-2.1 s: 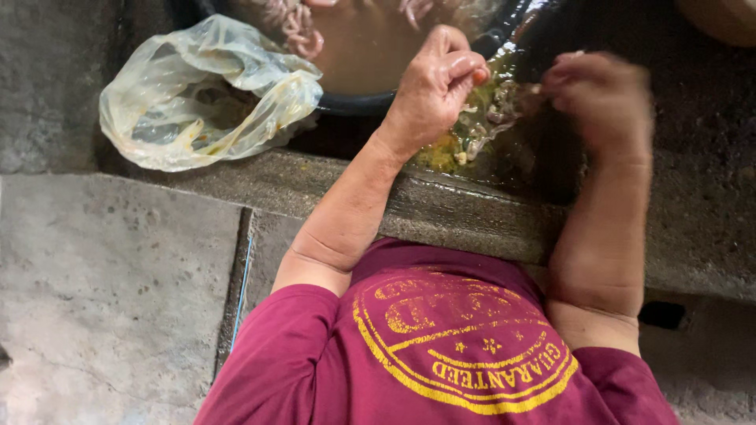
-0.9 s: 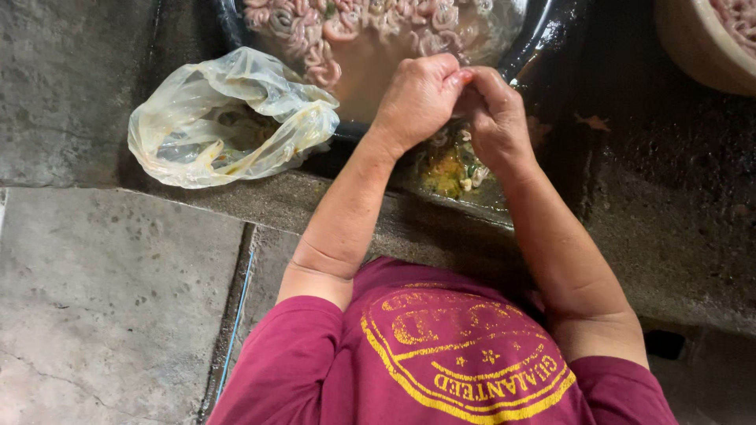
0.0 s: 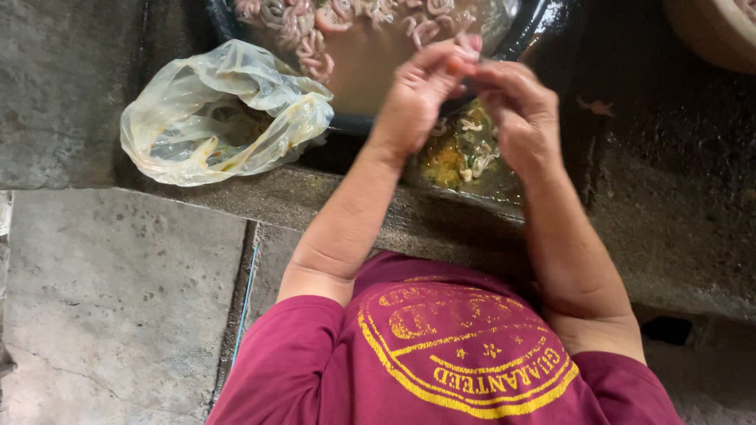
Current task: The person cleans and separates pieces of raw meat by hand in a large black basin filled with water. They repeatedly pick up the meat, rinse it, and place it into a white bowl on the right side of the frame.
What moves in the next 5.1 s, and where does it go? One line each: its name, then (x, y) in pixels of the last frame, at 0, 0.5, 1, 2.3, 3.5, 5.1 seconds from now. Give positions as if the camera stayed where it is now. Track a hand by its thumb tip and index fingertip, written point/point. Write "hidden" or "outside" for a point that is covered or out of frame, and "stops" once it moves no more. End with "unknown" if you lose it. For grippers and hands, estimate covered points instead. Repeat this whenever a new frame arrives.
pink raw intestine strand: (469, 54) (473, 69) hidden hidden hidden hidden
long pink raw intestine strand: hidden hidden hidden (421, 23) (504, 61) (459, 52)
left hand: (458, 61)/(465, 66) (469, 40)/(473, 57) unknown
right hand: (487, 92)/(477, 80) (459, 112)/(451, 108) (481, 102)/(469, 102) (443, 61)/(435, 37) (539, 114)/(542, 105) (493, 142)/(486, 109)

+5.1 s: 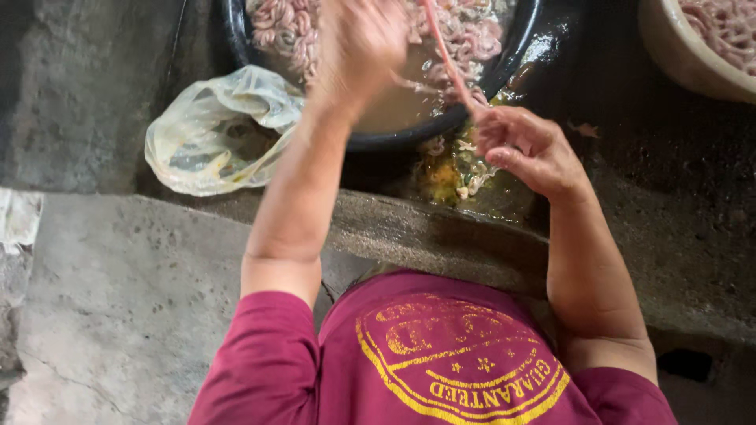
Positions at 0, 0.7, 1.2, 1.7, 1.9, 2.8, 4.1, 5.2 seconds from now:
long pink raw intestine strand: (455, 73) (492, 136) (477, 117) (494, 109) (496, 110) (518, 136) (487, 157) (469, 142)
left hand: (443, 4)/(453, 6) (503, 128)/(506, 61) (449, 95)/(453, 106) (344, 33)/(351, 48) (386, 54)/(377, 17) (445, 141)/(444, 124) (461, 131)/(451, 115) (467, 108)/(455, 109)
right hand: (488, 156)/(481, 125) (496, 144)/(493, 140) (500, 140)/(499, 136) (549, 121)/(540, 130) (576, 121)/(569, 124) (686, 110)/(665, 117) (500, 150)/(496, 147) (472, 141)/(466, 127)

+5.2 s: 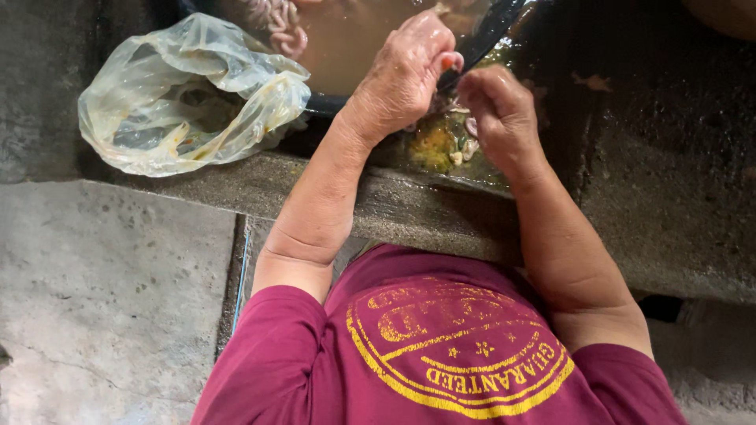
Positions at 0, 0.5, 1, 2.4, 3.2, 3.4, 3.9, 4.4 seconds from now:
long pink raw intestine strand: (463, 97) (448, 88) (457, 88) (472, 59) (461, 50) (484, 117) (480, 54) (486, 65)
left hand: (460, 56)/(446, 58) (439, 33)/(444, 50) outside (421, 22)/(430, 40) (433, 27)/(445, 41) (487, 81)/(484, 81) (463, 39)/(473, 13) (474, 48)/(479, 70)
right hand: (466, 95)/(459, 78) (454, 109)/(446, 108) (479, 99)/(471, 99) (485, 85)/(481, 92) (482, 89)/(477, 91) (493, 81)/(484, 80) (483, 85)/(483, 88) (495, 80)/(486, 81)

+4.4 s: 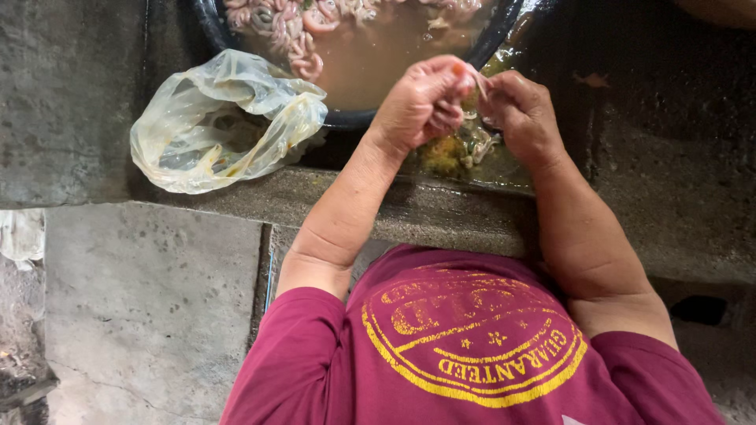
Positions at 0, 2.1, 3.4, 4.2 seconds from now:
long pink raw intestine strand: (477, 80) outside hidden hidden
left hand: (462, 67)/(469, 85) outside (466, 110)/(463, 96) (404, 40)/(406, 18)
right hand: (490, 93)/(482, 95) (480, 98)/(476, 97) (482, 85)/(475, 84) (410, 68)/(392, 48)

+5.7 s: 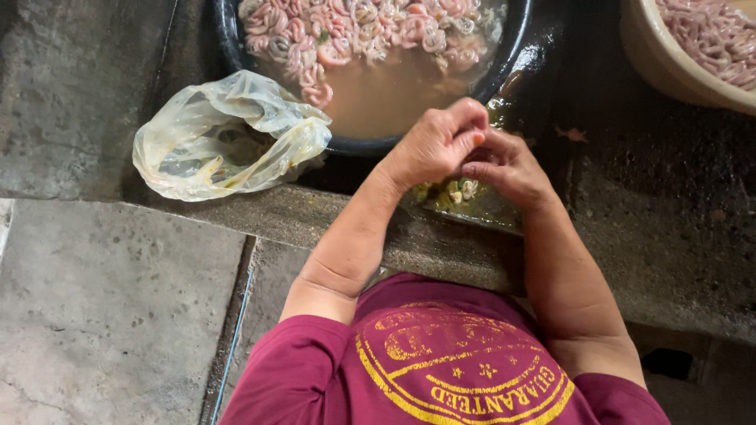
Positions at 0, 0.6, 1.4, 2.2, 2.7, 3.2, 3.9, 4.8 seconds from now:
pink raw intestine strand: (482, 142) (479, 146) (482, 144) (480, 118) (444, 106) (433, 128) hidden hidden
curled pink raw intestine strand: hidden hidden hidden hidden hidden hidden (401, 82) (458, 105)
left hand: (481, 135)/(481, 127) (483, 133)/(483, 122) (480, 142)/(474, 150) (469, 73)/(480, 90) (378, 24)/(357, 60) unknown
right hand: (465, 167)/(460, 148) (476, 148)/(478, 145) (494, 137)/(491, 142) (479, 157)/(467, 139) (460, 153)/(461, 146) (467, 149)/(464, 142) (422, 102)/(409, 96) (480, 126)/(475, 121)

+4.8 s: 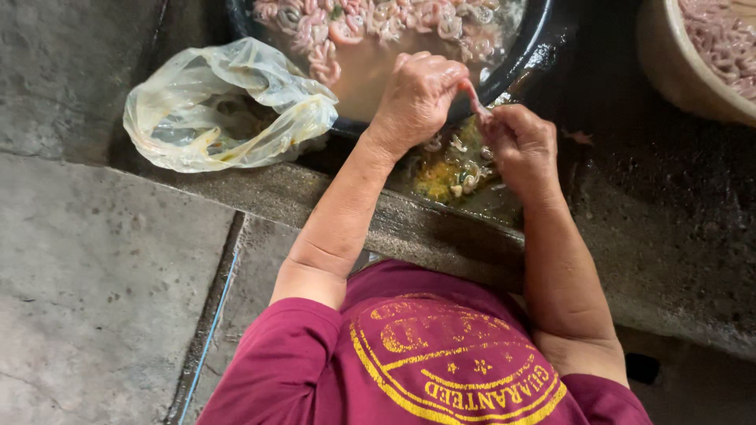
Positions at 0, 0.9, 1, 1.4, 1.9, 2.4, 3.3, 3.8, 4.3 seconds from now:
curled pink raw intestine strand: (472, 97) (478, 117) (478, 116) (462, 112) (460, 104) (475, 131) (461, 114) (459, 93) (477, 81)
left hand: (460, 78)/(465, 82) (482, 123)/(472, 125) (484, 125)/(480, 122) (479, 133)/(483, 125) (477, 132)/(478, 129) (476, 113)/(483, 125) (458, 84)/(461, 99) (410, 26)/(421, 41) outside/(412, 19)
right hand: (491, 122)/(487, 116) (474, 134)/(475, 125) (470, 138)/(474, 129) (469, 137)/(476, 131) (479, 144)/(477, 136) (491, 137)/(486, 138) (469, 134)/(463, 125) (475, 136)/(469, 137) (488, 132)/(480, 136)

